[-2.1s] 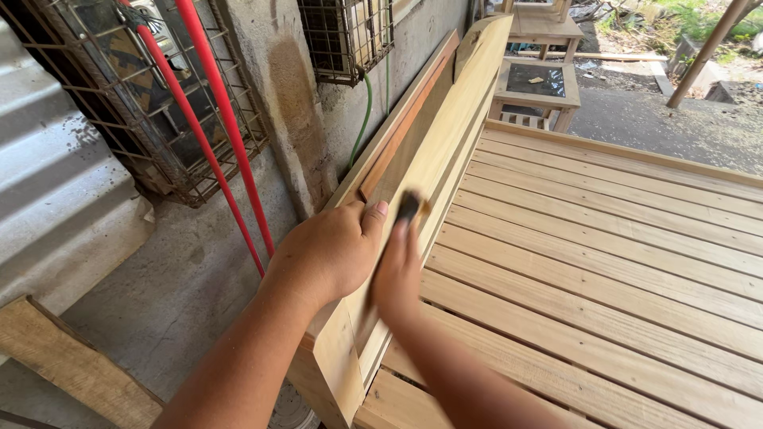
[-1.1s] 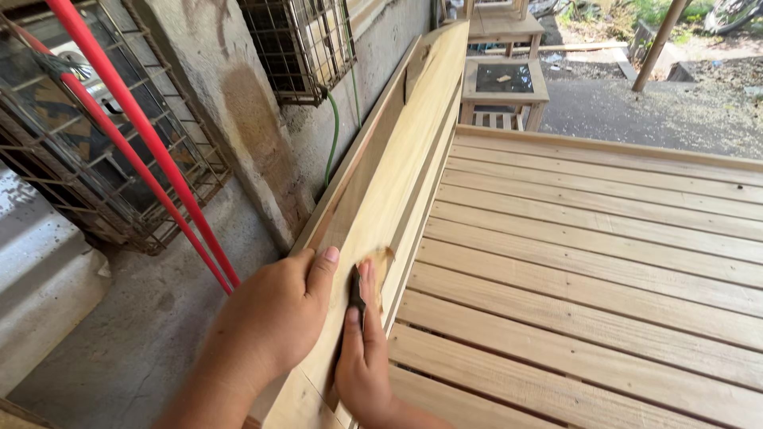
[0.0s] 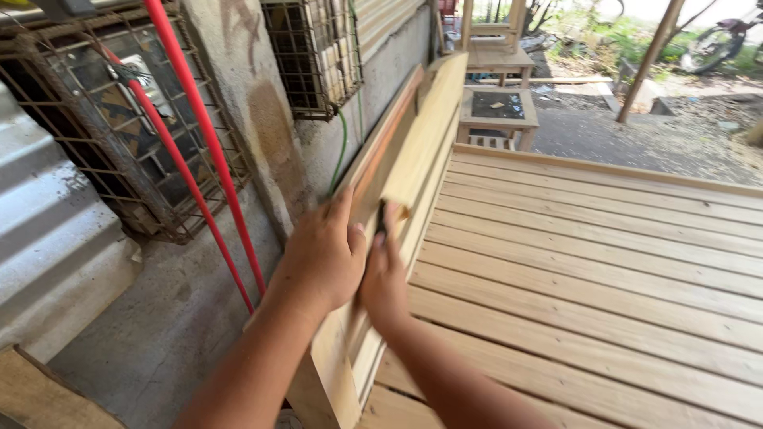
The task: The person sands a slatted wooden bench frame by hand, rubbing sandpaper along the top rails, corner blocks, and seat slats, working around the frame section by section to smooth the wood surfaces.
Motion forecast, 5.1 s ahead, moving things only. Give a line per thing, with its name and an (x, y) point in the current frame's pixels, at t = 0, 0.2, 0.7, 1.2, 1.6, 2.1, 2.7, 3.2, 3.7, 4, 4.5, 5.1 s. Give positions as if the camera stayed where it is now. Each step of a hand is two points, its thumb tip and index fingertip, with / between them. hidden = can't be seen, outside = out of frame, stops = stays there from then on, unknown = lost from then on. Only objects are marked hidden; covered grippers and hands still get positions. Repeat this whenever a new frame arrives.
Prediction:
tan and black sandpaper sheet: (391, 217) (402, 243) (432, 312) (409, 382) (519, 387) (536, 385) (547, 355) (547, 311) (534, 285) (438, 264) (495, 262) (449, 266)
left hand: (360, 217)/(348, 178) (377, 278)/(410, 246) (444, 347)/(427, 349) (443, 399)/(427, 362) (540, 407)/(536, 385) (569, 398)/(550, 366) (547, 380)/(545, 395) (442, 302)/(421, 297) (403, 286)/(399, 261) (401, 268)/(399, 253) (406, 275)/(397, 266) (404, 280)/(395, 270)
right hand: (376, 240)/(385, 205) (357, 307)/(348, 291) (465, 353)/(469, 317) (566, 402)/(568, 366) (574, 359)/(581, 330) (541, 335)/(543, 309) (573, 324)/(567, 307) (549, 334)/(551, 340) (520, 301)/(517, 280) (433, 287)/(422, 269) (490, 286)/(476, 256) (432, 288)/(430, 260)

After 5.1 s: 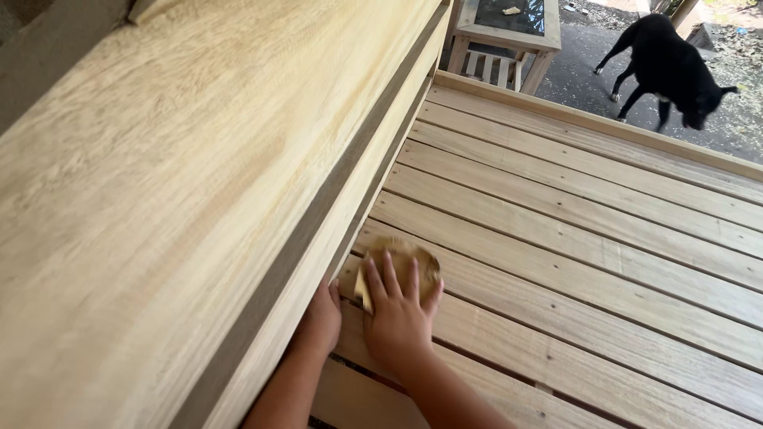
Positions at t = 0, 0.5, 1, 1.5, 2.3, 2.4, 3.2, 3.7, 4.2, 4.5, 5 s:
tan and black sandpaper sheet: (398, 274) (397, 239) (399, 237) (398, 241) (395, 243) (396, 241) (382, 282) (383, 297) (392, 306) (381, 280) (383, 286)
left hand: (334, 281)/(323, 262) (335, 286)/(329, 269) (338, 284)/(329, 263) (337, 284)/(335, 264) (334, 276)/(321, 262) (336, 278)/(325, 267) (311, 318)/(290, 312) (316, 301)/(303, 303) (317, 305)/(307, 313) (317, 301)/(304, 301) (321, 298)/(301, 294)
right hand: (367, 309)/(371, 261) (359, 270)/(372, 229) (362, 262)/(372, 222) (374, 262)/(370, 223) (362, 271)/(366, 232) (363, 262)/(373, 223) (353, 314)/(356, 273) (358, 332)/(361, 287) (361, 337)/(360, 289) (343, 310)/(351, 265) (351, 317)/(355, 273)

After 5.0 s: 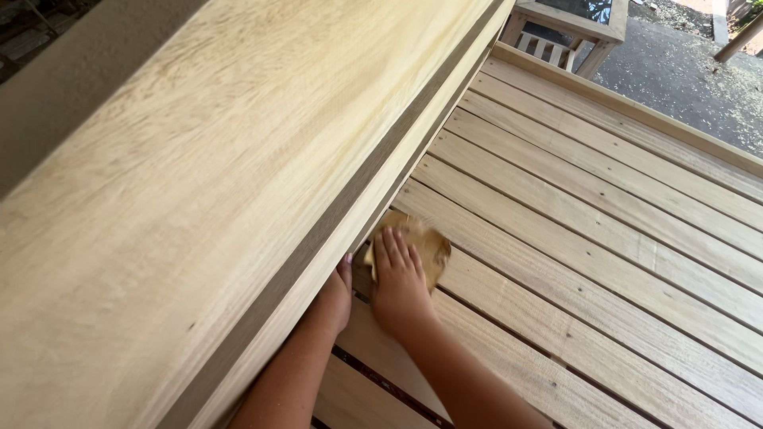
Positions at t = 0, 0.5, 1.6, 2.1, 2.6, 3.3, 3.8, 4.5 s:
tan and black sandpaper sheet: (409, 250) (414, 227) (423, 226) (423, 216) (432, 227) (426, 221) (443, 267) (443, 269)
left hand: (349, 251)/(328, 246) (350, 252)/(332, 247) (361, 239)/(341, 234) (360, 238)/(338, 228) (358, 243)/(340, 234) (353, 241)/(347, 254) (357, 242)/(345, 244) (360, 244)/(342, 239)
right hand: (374, 274)/(384, 233) (380, 250)/(392, 211) (390, 250)/(398, 209) (389, 233)/(401, 195) (398, 246)/(409, 208) (389, 255)/(415, 213) (420, 303)/(413, 257) (408, 293)/(408, 247)

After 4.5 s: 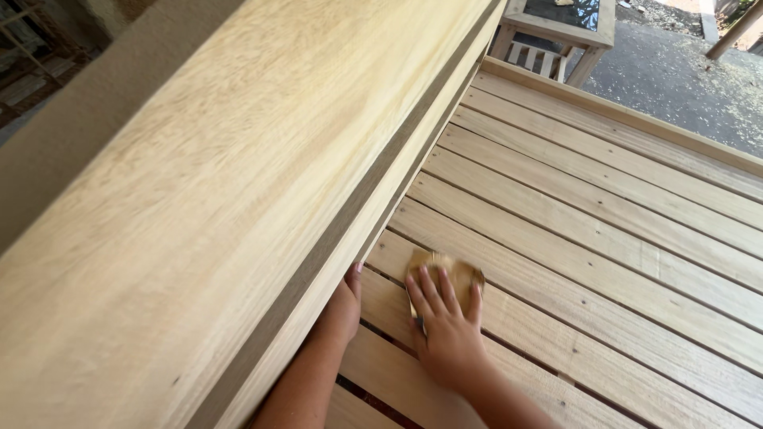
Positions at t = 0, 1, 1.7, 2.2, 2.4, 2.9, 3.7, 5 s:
tan and black sandpaper sheet: (444, 286) (433, 227) (440, 224) (447, 343) (432, 323) (434, 306) (480, 308) (507, 318)
left hand: (359, 263)/(341, 259) (357, 266)/(334, 255) (354, 268)/(335, 260) (430, 382)/(445, 334) (409, 335)/(414, 338) (463, 326)/(462, 292) (505, 330)/(499, 285) (547, 336)/(562, 297)
right hand: (410, 311)/(407, 266) (401, 248)/(406, 216) (408, 243)/(411, 210) (448, 397)/(447, 384) (481, 375)/(489, 347) (552, 340)/(573, 309) (557, 348)/(572, 316) (554, 349)/(569, 313)

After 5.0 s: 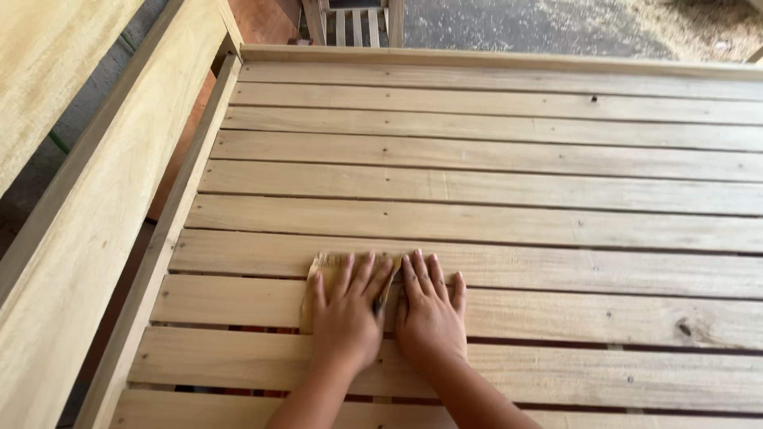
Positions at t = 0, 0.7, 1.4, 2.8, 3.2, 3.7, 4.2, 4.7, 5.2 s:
tan and black sandpaper sheet: (348, 288) (356, 258) (343, 288) (295, 293) (364, 290) (378, 267) (371, 260) (306, 256) (306, 269)
left hand: (387, 288)/(390, 246) (393, 262)/(392, 230) (386, 297)/(387, 263) (322, 307)/(317, 277) (404, 297)/(404, 259) (414, 279)/(417, 234) (402, 264)/(392, 230) (342, 262)/(319, 228) (341, 281)/(318, 246)
right hand: (403, 294)/(408, 255) (406, 289)/(414, 255) (406, 287)/(417, 251) (414, 283)/(419, 248) (418, 283)/(424, 247) stops

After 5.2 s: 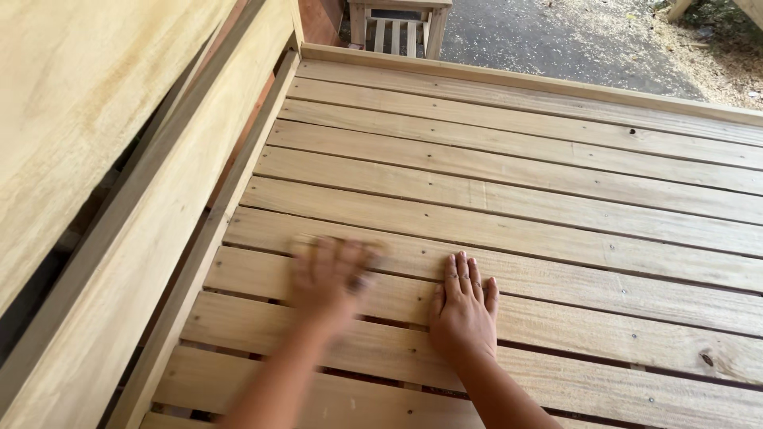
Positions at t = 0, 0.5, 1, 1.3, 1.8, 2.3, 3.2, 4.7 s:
tan and black sandpaper sheet: (337, 262) (296, 265) (258, 278) (386, 298) (387, 310) (363, 287) (271, 251) (392, 246)
left hand: (371, 278)/(350, 241) (327, 273)/(312, 239) (293, 280)/(295, 247) (422, 319)/(428, 285) (429, 328)/(427, 288) (388, 308)/(399, 273) (306, 249)/(281, 222) (422, 269)/(432, 234)
right hand: (441, 288)/(455, 256) (442, 286)/(458, 255) (442, 283)/(458, 253) (447, 282)/(462, 250) (449, 278)/(462, 248) (436, 286)/(449, 262) (439, 287)/(450, 263) (427, 299)/(448, 271)

